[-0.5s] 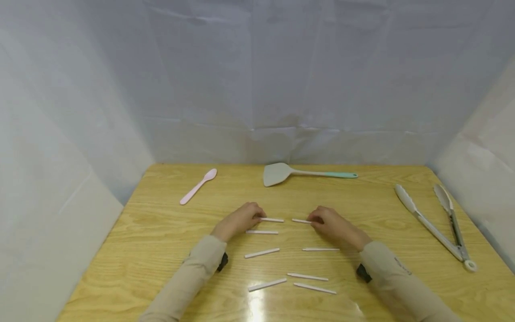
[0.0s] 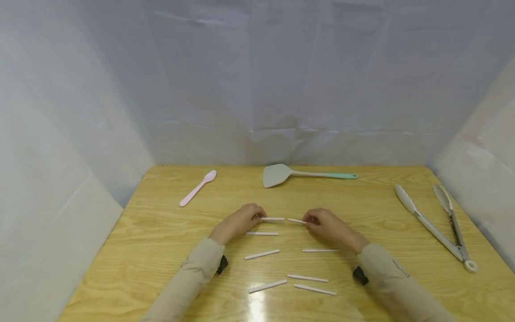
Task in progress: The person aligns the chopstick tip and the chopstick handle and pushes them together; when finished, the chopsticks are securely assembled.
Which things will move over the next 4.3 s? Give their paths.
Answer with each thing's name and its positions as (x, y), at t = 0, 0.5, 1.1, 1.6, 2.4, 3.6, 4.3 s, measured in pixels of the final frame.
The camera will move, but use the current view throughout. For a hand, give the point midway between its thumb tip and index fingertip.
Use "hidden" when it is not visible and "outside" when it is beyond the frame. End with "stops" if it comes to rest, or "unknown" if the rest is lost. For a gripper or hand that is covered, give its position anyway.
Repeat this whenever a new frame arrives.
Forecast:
pale pink chopstick tip: (303, 222) (300, 218) (298, 218) (299, 216) (300, 215) stops
right hand: (297, 222) (295, 219) (293, 218) (295, 216) (292, 215) (292, 214) (295, 211)

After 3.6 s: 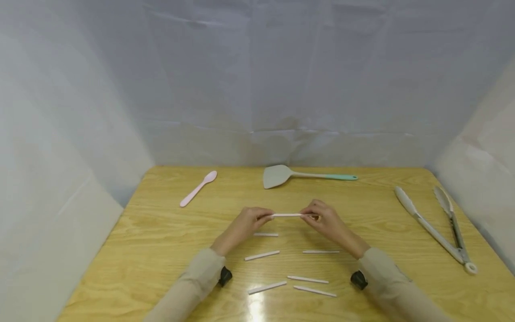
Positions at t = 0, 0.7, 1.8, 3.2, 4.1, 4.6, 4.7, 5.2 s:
pale pink chopstick handle: (274, 216) (271, 213) (268, 206) stops
left hand: (267, 214) (263, 211) (255, 205) (254, 203) (252, 226) (252, 233) stops
right hand: (292, 215) (295, 212) (293, 207) (294, 205) (306, 232) (309, 248) stops

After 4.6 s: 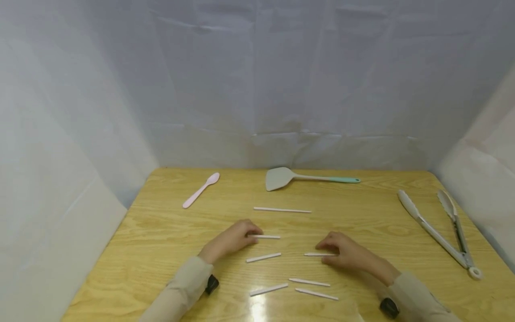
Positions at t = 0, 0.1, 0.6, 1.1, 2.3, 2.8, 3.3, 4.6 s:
pale pink chopstick handle: (264, 237) (264, 236) (264, 238) (267, 236) (272, 229) (272, 229) (275, 227) (277, 227)
pale pink chopstick tip: (321, 255) (321, 254) (321, 255) (314, 248) (302, 232) stops
left hand: (254, 234) (254, 234) (253, 235) (256, 233) (261, 227) (264, 228) (269, 227) (269, 226)
right hand: (310, 250) (311, 251) (312, 252) (308, 245) (297, 231) (296, 229) (294, 227) (292, 226)

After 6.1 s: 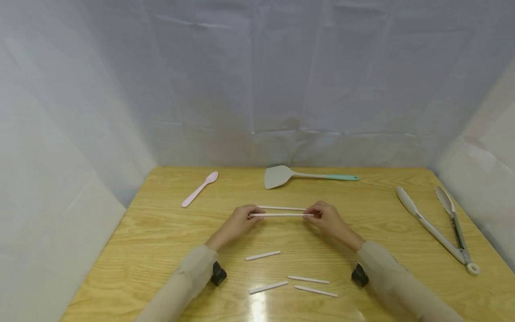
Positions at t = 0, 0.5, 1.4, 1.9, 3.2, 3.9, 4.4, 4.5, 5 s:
pale pink chopstick handle: (263, 256) (263, 256) (263, 256) (263, 256) (263, 256) (266, 256) (269, 249) (270, 246) (271, 243)
pale pink chopstick tip: (309, 280) (309, 280) (309, 280) (309, 280) (309, 280) (304, 278) (302, 254) (301, 249) (300, 245)
left hand: (258, 214) (258, 217) (257, 215) (255, 214) (258, 251) (257, 252) (260, 246) (260, 243) (261, 241)
right hand: (296, 214) (293, 215) (294, 214) (295, 213) (296, 267) (297, 274) (295, 251) (294, 248) (292, 244)

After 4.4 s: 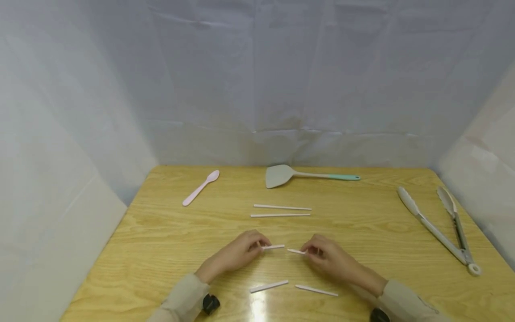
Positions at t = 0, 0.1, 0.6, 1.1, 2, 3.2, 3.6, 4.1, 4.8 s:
pale pink chopstick handle: (270, 248) (270, 245) (272, 242) (272, 242) (273, 240) (276, 240) (275, 241) (274, 238) (271, 231)
pale pink chopstick tip: (303, 253) (302, 249) (301, 245) (302, 243) (302, 240) (302, 241) (301, 242) (299, 239) (303, 232)
left hand: (260, 245) (261, 243) (262, 240) (263, 240) (268, 238) (271, 239) (268, 239) (267, 237) (263, 229)
right hand: (295, 251) (295, 247) (293, 244) (295, 242) (293, 239) (292, 240) (290, 241) (291, 238) (293, 231)

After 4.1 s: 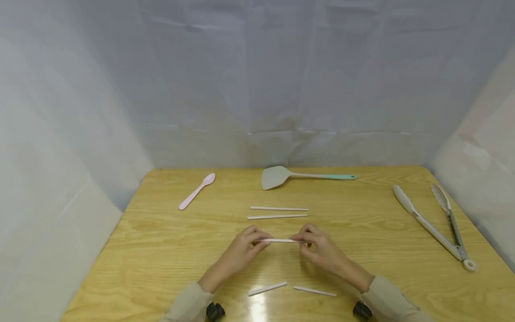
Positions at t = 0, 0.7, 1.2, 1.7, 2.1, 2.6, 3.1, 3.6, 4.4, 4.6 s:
pale pink chopstick handle: (271, 240) (268, 233) (265, 230) (266, 232) stops
pale pink chopstick tip: (296, 241) (300, 233) (300, 228) (299, 231) stops
left hand: (264, 239) (261, 231) (256, 229) (257, 231) (255, 233) (255, 231) (255, 231) (252, 230) (259, 258) (262, 271)
right hand: (289, 240) (291, 232) (295, 226) (294, 229) (293, 231) (292, 230) (292, 230) (298, 220) (299, 256) (297, 271)

